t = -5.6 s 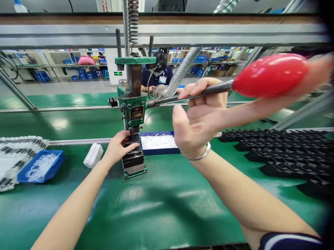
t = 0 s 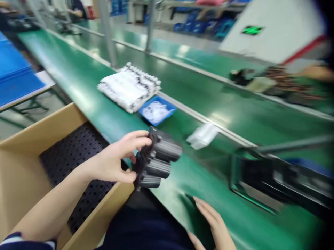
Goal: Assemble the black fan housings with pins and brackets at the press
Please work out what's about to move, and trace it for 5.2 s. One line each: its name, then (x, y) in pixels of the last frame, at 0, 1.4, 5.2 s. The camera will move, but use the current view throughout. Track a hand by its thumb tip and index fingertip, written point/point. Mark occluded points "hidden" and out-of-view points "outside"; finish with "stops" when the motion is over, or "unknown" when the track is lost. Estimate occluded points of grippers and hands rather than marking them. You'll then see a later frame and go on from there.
bunch of six black housings: (156, 160) (227, 209) hidden
left hand: (135, 171)/(152, 144) (225, 219)/(260, 199) (90, 187)/(91, 165)
right hand: (195, 225)/(202, 201) outside/(281, 216) unknown

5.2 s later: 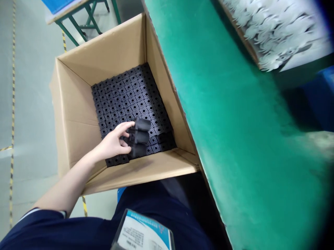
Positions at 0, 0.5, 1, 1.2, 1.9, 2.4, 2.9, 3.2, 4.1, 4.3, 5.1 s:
bunch of six black housings: (139, 138) (138, 136) (146, 142) outside hidden hidden hidden hidden outside outside outside
left hand: (130, 149)/(136, 125) (134, 150)/(134, 117) (142, 159)/(141, 112) unknown

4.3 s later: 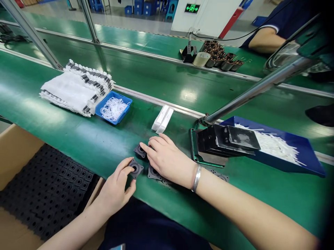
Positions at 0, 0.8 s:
bunch of six black housings: (216, 176) (204, 182)
bunch of six black housings: (144, 164) (159, 165)
left hand: (131, 176)/(135, 169) (150, 186)/(156, 146)
right hand: (147, 156)/(140, 144) (209, 175)/(205, 155)

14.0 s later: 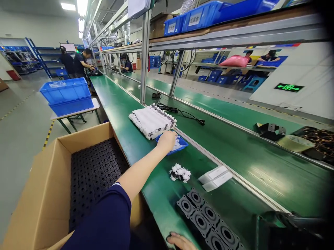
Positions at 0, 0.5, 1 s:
bunch of white plastic rings: (175, 141) (172, 141) (198, 165)
left hand: (180, 138)/(178, 134) (171, 131)/(171, 131) (201, 165)/(198, 159)

